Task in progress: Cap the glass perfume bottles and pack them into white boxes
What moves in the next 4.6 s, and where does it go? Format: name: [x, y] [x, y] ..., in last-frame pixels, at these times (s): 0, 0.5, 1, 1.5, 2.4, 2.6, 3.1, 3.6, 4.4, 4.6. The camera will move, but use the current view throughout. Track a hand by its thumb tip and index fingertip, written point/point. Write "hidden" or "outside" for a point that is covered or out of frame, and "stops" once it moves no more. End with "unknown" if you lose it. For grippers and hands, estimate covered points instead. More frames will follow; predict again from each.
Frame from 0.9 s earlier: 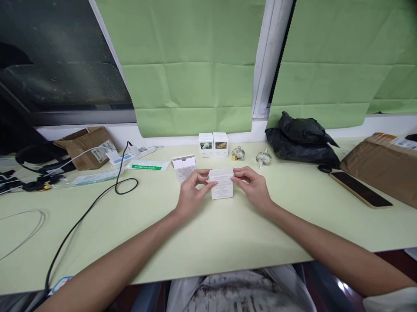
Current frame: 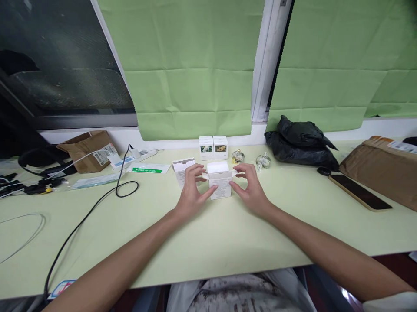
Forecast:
white box with orange flower picture: [220, 182] [219, 181] [221, 177] [217, 173] [210, 173] stops
left hand: [216, 187]/[207, 171] [222, 197]/[208, 180] [207, 194]/[209, 193] [194, 180]/[175, 166] [197, 184]/[184, 169] [197, 185]/[183, 173] [192, 181]/[176, 172] [190, 179]/[178, 170] [188, 181]/[174, 163] [170, 170]/[160, 156]
right hand: [233, 182]/[234, 169] [228, 188]/[229, 182] [226, 187]/[227, 175] [220, 180]/[221, 172] [212, 179]/[213, 168] [212, 177]/[214, 168] [213, 178]/[214, 167] [215, 177]/[215, 166] [217, 183]/[218, 169] [224, 184]/[221, 166]

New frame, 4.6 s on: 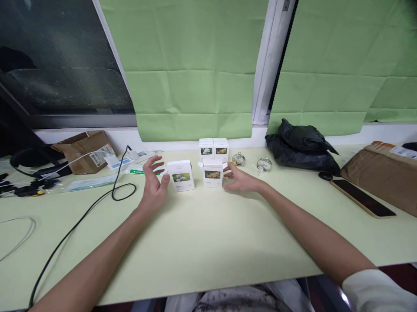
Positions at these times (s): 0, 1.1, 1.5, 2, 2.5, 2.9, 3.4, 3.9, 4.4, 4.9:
round glass perfume bottle: [239, 160] [240, 158] [235, 184] [227, 193] [226, 195] stops
small gold spray nozzle: hidden hidden [236, 165] [236, 165] [238, 168] [239, 169] [240, 171] [227, 180] [226, 187] [225, 187]
left hand: [169, 173]/[160, 158] [205, 203]/[207, 198] [213, 204]/[216, 197] [224, 200]/[221, 196] stops
right hand: [225, 188]/[222, 169] [241, 159]/[242, 155] [238, 187]/[237, 181] [231, 204]/[227, 190] [236, 167]/[239, 162] [240, 167]/[240, 167] [241, 174]/[238, 168] [231, 181]/[228, 180] [230, 186]/[226, 189] [232, 188]/[229, 193]

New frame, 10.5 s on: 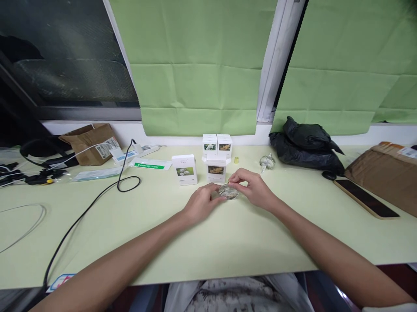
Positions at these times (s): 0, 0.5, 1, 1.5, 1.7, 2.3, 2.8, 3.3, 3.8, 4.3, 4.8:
gold perfume cap: [237, 159] [237, 159] [237, 159] [237, 159] [237, 159] [237, 159] [237, 159] [237, 159] [235, 161] [241, 168] [237, 174]
right hand: [231, 185]/[235, 188] [232, 183]/[234, 188] [233, 185]/[232, 189] [232, 184]/[234, 189] [232, 184]/[233, 189] [229, 185]/[233, 184] [228, 188]/[233, 183] [242, 169]/[239, 164] [237, 165]/[232, 159] [244, 167]/[238, 165] [241, 178]/[237, 174]

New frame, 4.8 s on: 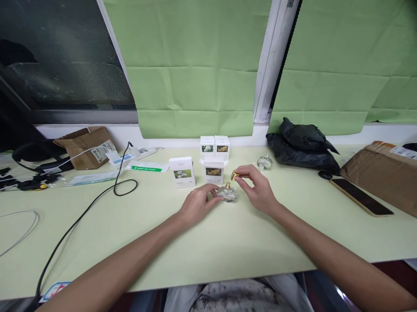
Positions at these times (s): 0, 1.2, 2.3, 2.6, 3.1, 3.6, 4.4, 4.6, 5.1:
gold perfume cap: [234, 176] [228, 185] stops
left hand: [222, 197]/[220, 191] [223, 197]/[220, 191] [222, 197]/[220, 190] [223, 197]/[220, 190] [222, 197]/[220, 190] [222, 197]/[220, 190] [219, 192]/[217, 186] [218, 191]/[217, 185] [212, 185]/[205, 172]
right hand: [239, 179]/[235, 175] [233, 188]/[229, 187] [234, 187]/[230, 189] [233, 188]/[229, 189] [232, 187]/[229, 188] [232, 188]/[228, 185] [230, 195]/[229, 178] [231, 194]/[230, 178] [230, 195]/[227, 181]

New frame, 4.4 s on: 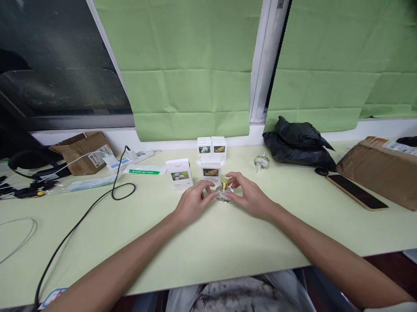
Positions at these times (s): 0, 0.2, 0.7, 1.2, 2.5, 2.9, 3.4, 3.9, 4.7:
white box with orange flower picture: [210, 173] [210, 173] [210, 173] [211, 173] [215, 179] [215, 181] [216, 182] [220, 185] [218, 186]
round glass perfume bottle: [224, 194] [224, 194] [223, 194] [232, 188] [243, 180] stops
gold perfume cap: [224, 185] [224, 185] [225, 184] [233, 179] [241, 171] stops
left hand: [217, 193]/[215, 187] [216, 192]/[214, 185] [209, 185]/[202, 173] [212, 186]/[203, 179] [210, 183]/[203, 177] [212, 185]/[207, 184] [213, 187]/[206, 187] [206, 190]/[211, 181] [212, 188]/[209, 179]
right hand: [228, 195]/[226, 178] [228, 194]/[227, 178] [227, 195]/[224, 181] [234, 187]/[231, 178] [225, 190]/[225, 174] [226, 191]/[224, 175] [231, 186]/[228, 176] [246, 172]/[246, 166] [231, 189]/[228, 187]

